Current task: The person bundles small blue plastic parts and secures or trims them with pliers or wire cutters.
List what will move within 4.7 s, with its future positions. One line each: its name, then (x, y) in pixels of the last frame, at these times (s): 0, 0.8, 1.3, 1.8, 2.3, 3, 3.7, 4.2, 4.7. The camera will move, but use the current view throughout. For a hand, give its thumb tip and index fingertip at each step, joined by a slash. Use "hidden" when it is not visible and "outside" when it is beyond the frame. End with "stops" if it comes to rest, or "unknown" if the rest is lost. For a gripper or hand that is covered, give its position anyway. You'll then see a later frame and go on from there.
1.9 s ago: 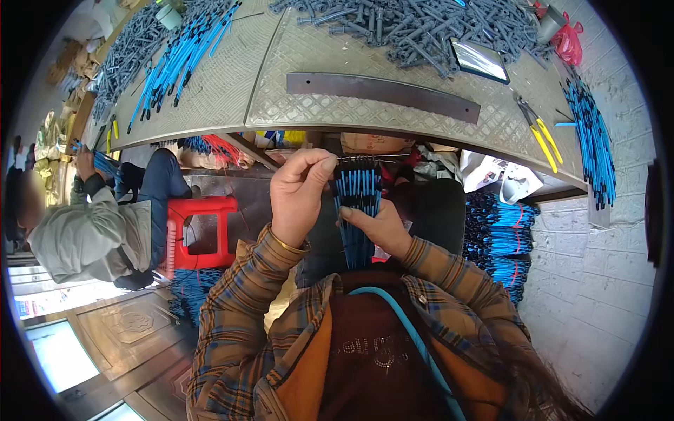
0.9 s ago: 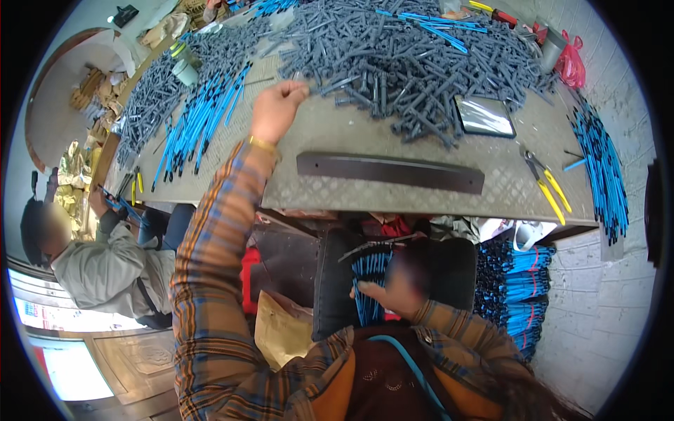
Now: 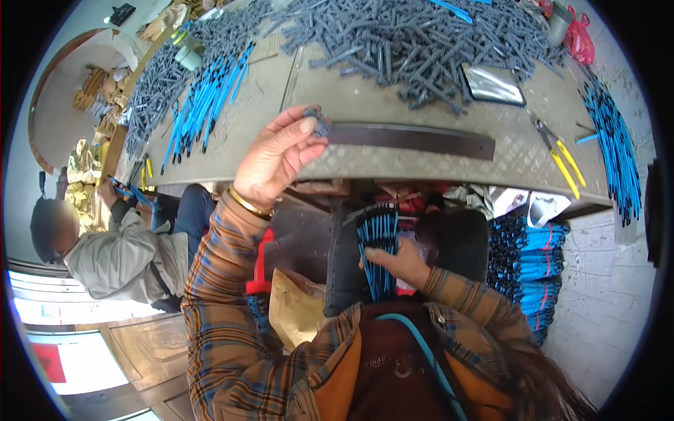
bundle of blue ribs on a wire: (379, 244) (372, 248) (372, 252) (371, 249) (370, 253) (373, 255) (375, 260) (376, 260) (389, 264)
gray notched plastic tube: (317, 122) (334, 205) (336, 205) (341, 201) (344, 211) (349, 208) (354, 212) (355, 204) (369, 216)
left hand: (305, 125)/(312, 109) (322, 199)/(339, 185) (340, 221)/(348, 193) (344, 219)/(343, 191) (341, 229)/(348, 196) (350, 227)/(356, 196) (351, 226)/(358, 203) (365, 223)/(364, 199) (370, 234)/(380, 210)
right hand: (368, 254)/(364, 253) (363, 251)/(359, 249) (358, 252)/(358, 250) (360, 251)/(359, 252) (364, 246)/(359, 257) (368, 248)/(357, 252) (368, 248)/(357, 256) (368, 246)/(368, 238) (389, 247)/(371, 236)

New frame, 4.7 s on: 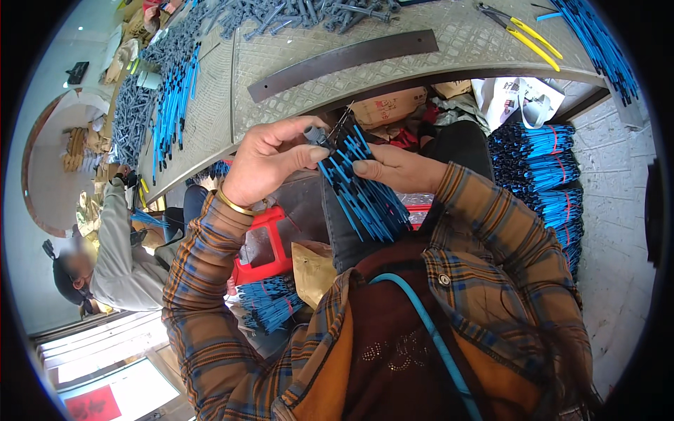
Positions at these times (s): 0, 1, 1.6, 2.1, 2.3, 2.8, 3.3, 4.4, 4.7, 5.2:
bundle of blue ribs on a wire: (360, 183) (378, 177) (384, 177) (383, 173) (383, 176) (386, 176) (382, 186) (373, 184) (380, 196) (373, 149)
gray notched plastic tube: (316, 135) (339, 135) (346, 133) (336, 130) (338, 137) (346, 132) (342, 140) (332, 144) (342, 154) (368, 134)
left hand: (321, 152)/(327, 127) (341, 153)/(355, 131) (358, 148)/(362, 129) (349, 146)/(352, 109) (350, 151)/(355, 113) (353, 140)/(352, 112) (364, 139)/(361, 133) (343, 141)/(352, 137) (372, 152)/(362, 145) (389, 137)/(376, 127)
right hand: (355, 165)/(341, 163) (372, 171)/(373, 164) (372, 162)/(373, 168) (381, 150)/(385, 153) (378, 159)/(380, 166) (382, 162)/(391, 170) (379, 165)/(381, 165) (381, 177)/(373, 161) (386, 181)/(369, 159) (410, 125)/(398, 109)

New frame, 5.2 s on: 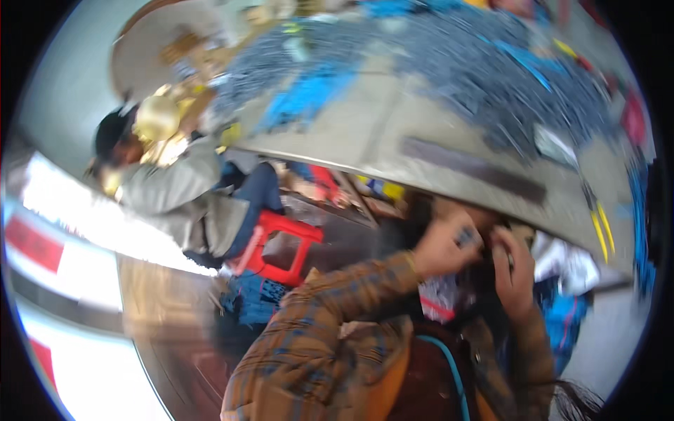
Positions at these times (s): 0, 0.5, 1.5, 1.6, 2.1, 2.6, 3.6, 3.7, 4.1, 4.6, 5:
bundle of blue ribs on a wire: (463, 250) (468, 263) (462, 255) (464, 257) (463, 270) (460, 259) (456, 268) (455, 269) (451, 272) (445, 270) (447, 267)
gray notched plastic tube: (464, 237) (468, 249) (465, 247) (467, 248) (466, 261) (462, 251) (461, 253) (461, 254) (455, 262) (443, 256) (446, 254)
yellow-handled pliers: (598, 219) (598, 219) (598, 219) (598, 219) (598, 219) (598, 219) (516, 253) (514, 254) (501, 275) (482, 284) (484, 284)
left hand: (477, 248)/(473, 235) (479, 260)/(470, 248) (479, 253)/(469, 241) (478, 256)/(470, 244) (476, 276)/(472, 262) (475, 260)/(472, 248) (470, 263)/(469, 253) (469, 265)/(469, 254) (463, 280)/(465, 262) (458, 294)/(463, 265) (458, 288)/(463, 257)
right hand: (499, 249)/(498, 234) (485, 252)/(483, 246) (482, 249)/(486, 248) (484, 246)/(487, 243) (484, 274)/(482, 264) (481, 250)/(483, 249) (534, 264)/(528, 247) (532, 265)/(525, 248) (517, 294)/(518, 282) (494, 330)/(469, 322) (495, 337)/(474, 318)

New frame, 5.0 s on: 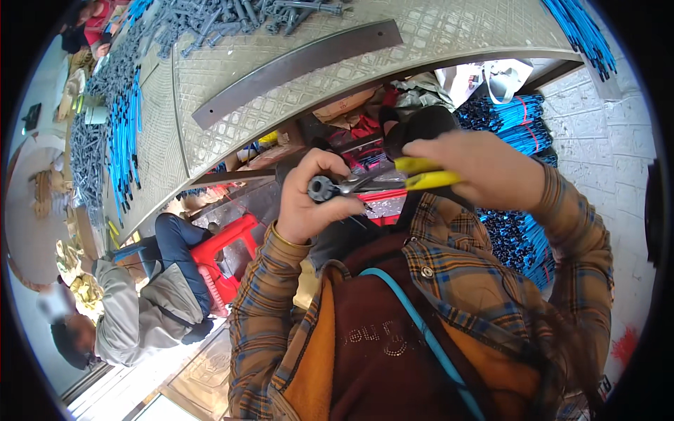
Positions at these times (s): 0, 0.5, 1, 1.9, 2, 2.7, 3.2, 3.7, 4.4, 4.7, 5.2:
gray notched plastic tube: (321, 188) (328, 188) (325, 185) (329, 193) (326, 193) (290, 171) (276, 187) (290, 181) (309, 180) (305, 182) (296, 183)
yellow-handled pliers: (398, 176) (406, 201) (402, 186) (405, 190) (403, 189) (359, 155) (353, 174) (376, 171) (384, 185) (377, 203) (368, 203)
left hand: (364, 211)/(344, 173) (366, 207)/(349, 171) (363, 207)/(349, 164) (372, 209)/(365, 178) (371, 205)/(364, 177) (306, 172)/(309, 118) (296, 196)/(298, 134) (335, 187)/(320, 170) (348, 192)/(341, 177) (348, 205)/(338, 183) (339, 209)/(329, 182)
right hand: (453, 229)/(415, 217) (441, 223)/(413, 218) (431, 207)/(417, 202) (426, 197)/(426, 208) (422, 200)/(419, 204) (387, 177)/(388, 156) (347, 193)/(346, 174) (391, 195)/(373, 176) (413, 213)/(399, 198) (398, 226)/(398, 220) (382, 220)/(380, 210)

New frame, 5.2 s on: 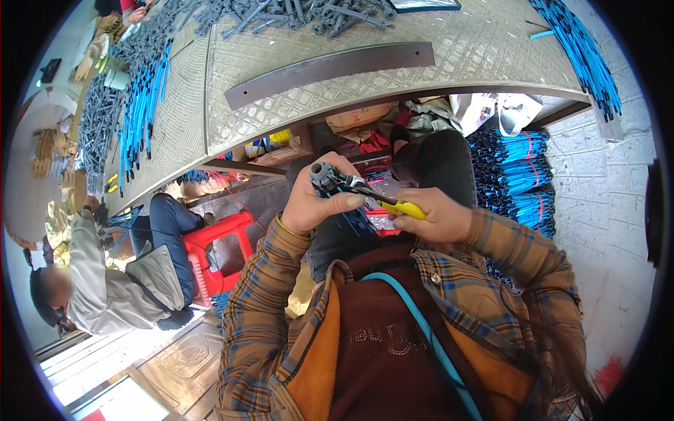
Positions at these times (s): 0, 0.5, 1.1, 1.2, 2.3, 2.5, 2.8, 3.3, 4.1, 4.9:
bundle of blue ribs on a wire: (344, 203) (352, 205) (365, 195) (362, 204) (365, 206) (367, 199) (363, 204) (366, 209) (368, 207) (354, 190)
gray notched plastic tube: (322, 174) (333, 175) (348, 155) (351, 168) (353, 165) (347, 153) (360, 165) (352, 170) (348, 168) (307, 149)
yellow-handled pliers: (390, 202) (405, 208) (417, 192) (414, 214) (417, 213) (417, 174) (419, 212) (426, 195) (420, 196) (413, 158)
left hand: (361, 204)/(353, 179) (367, 213)/(370, 178) (380, 191)/(377, 156) (378, 199)/(379, 163) (373, 210)/(381, 173) (382, 195)/(381, 159) (384, 204)/(388, 161) (383, 207)/(389, 175) (384, 200)/(382, 173) (343, 177)/(350, 145)
right hand: (397, 222)/(394, 214) (431, 237)/(398, 206) (439, 225)/(408, 215) (440, 225)/(409, 220) (444, 234)/(416, 240) (437, 221)/(420, 201) (436, 219)/(433, 237) (448, 200)/(445, 221) (430, 212)/(432, 221) (437, 182)/(432, 169)

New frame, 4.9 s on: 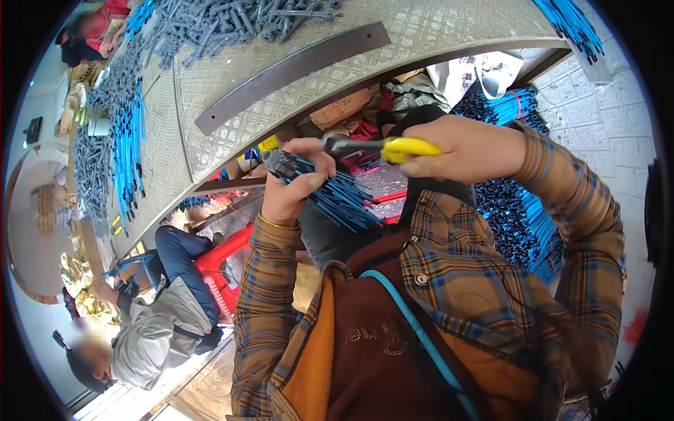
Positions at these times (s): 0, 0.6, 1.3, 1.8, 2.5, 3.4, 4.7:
bundle of blue ribs on a wire: (332, 193) (308, 190) (342, 236) (324, 243) (351, 240) (354, 244) (363, 221)
gray notched plastic tube: (278, 163) (191, 178) hidden hidden hidden hidden hidden
yellow-handled pliers: (383, 148) (474, 19) stops
left hand: (317, 182)/(320, 149) (190, 174)/(205, 150) (274, 213)/(306, 212) (298, 230)/(314, 234) (331, 238)/(340, 232) (334, 253)/(335, 243) (193, 63)/(187, 64)
right hand: (412, 167)/(407, 155) (414, 118)/(390, 70) (366, 234)/(332, 219) (365, 235)/(320, 188) (361, 251)/(335, 217) (360, 254)/(352, 230) (366, 229)/(373, 218)

